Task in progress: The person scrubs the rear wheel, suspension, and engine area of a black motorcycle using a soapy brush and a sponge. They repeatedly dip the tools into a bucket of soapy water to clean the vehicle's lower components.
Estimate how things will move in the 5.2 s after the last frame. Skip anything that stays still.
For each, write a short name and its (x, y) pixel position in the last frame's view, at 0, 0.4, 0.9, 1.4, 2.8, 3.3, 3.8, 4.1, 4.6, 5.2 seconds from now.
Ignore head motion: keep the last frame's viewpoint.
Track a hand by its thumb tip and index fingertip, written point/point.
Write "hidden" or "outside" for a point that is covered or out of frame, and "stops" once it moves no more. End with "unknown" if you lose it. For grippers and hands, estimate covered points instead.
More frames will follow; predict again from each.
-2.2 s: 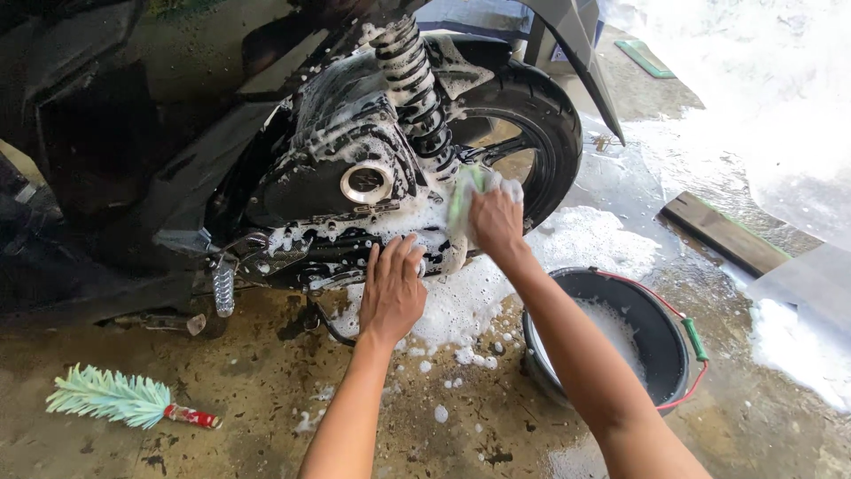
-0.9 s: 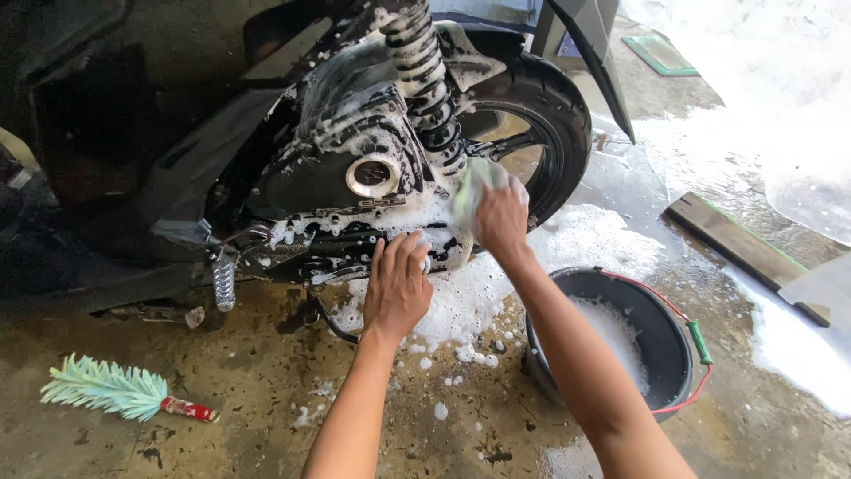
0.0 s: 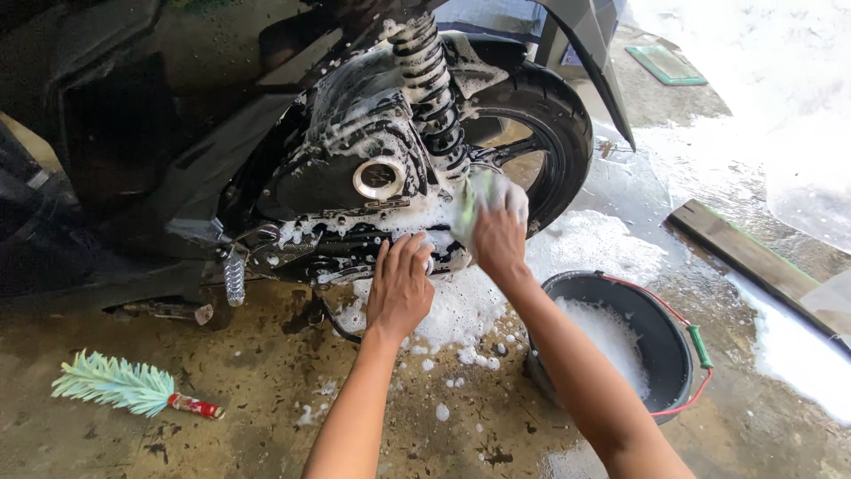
soapy light green wash cloth: (475, 204) (473, 197) (486, 203) (485, 199) (480, 201) (492, 192) (479, 235) (486, 231) (526, 224) (502, 237)
right hand: (476, 217)/(470, 190) (478, 182)/(485, 192) (489, 214)/(486, 185) (496, 189)/(510, 185) (474, 232)/(478, 179) (495, 186)/(498, 182) (459, 267)/(484, 245) (475, 240)/(489, 223) (523, 214)/(523, 206) (502, 236)/(514, 225)

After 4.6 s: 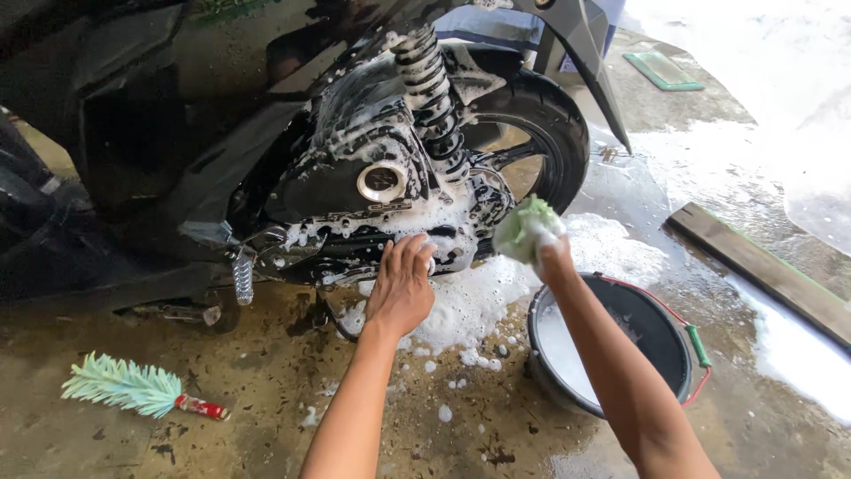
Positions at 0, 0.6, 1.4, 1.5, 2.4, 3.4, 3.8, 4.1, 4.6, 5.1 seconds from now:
soapy light green wash cloth: (525, 229) (503, 243) (489, 241) (472, 258) (441, 224) (433, 244) (428, 235) (447, 246) (443, 248) (473, 254)
left hand: (416, 280)/(431, 250) (422, 279)/(435, 249) (414, 282)/(432, 248) (411, 283)/(429, 248) (400, 286)/(404, 253) (386, 293)/(393, 245) (373, 297)/(381, 248) (381, 298)/(384, 246) (383, 296)/(382, 246) (386, 293)/(383, 246)
right hand: (522, 220)/(522, 212) (502, 242)/(514, 230) (465, 263)/(463, 251) (456, 279)/(454, 262) (436, 255)/(435, 234) (451, 263)/(431, 233) (427, 279)/(421, 249) (446, 280)/(439, 251) (436, 290)/(434, 272) (465, 282)/(472, 284)

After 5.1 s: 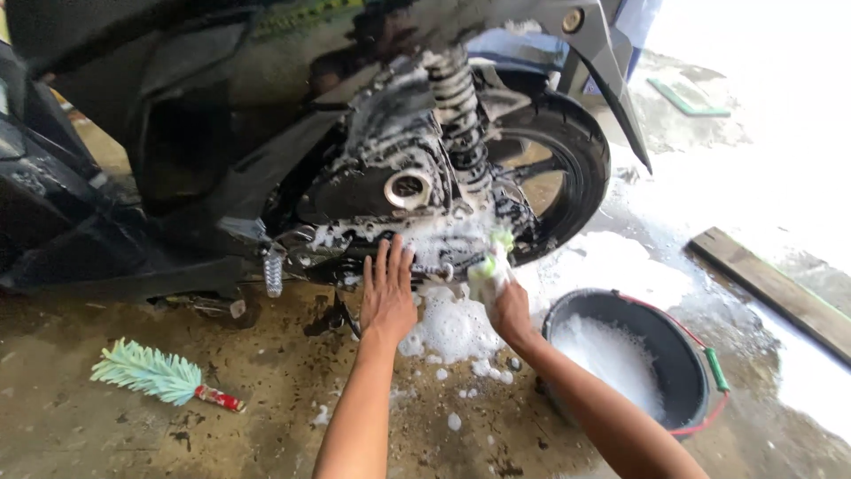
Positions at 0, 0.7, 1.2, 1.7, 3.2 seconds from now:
soapy light green wash cloth: (491, 265) (488, 220) (544, 238) (450, 257) (458, 270)
right hand: (481, 291)/(488, 294) (495, 210)/(482, 202) (524, 211)/(529, 213) (451, 278)/(452, 239) (460, 297)/(440, 273)

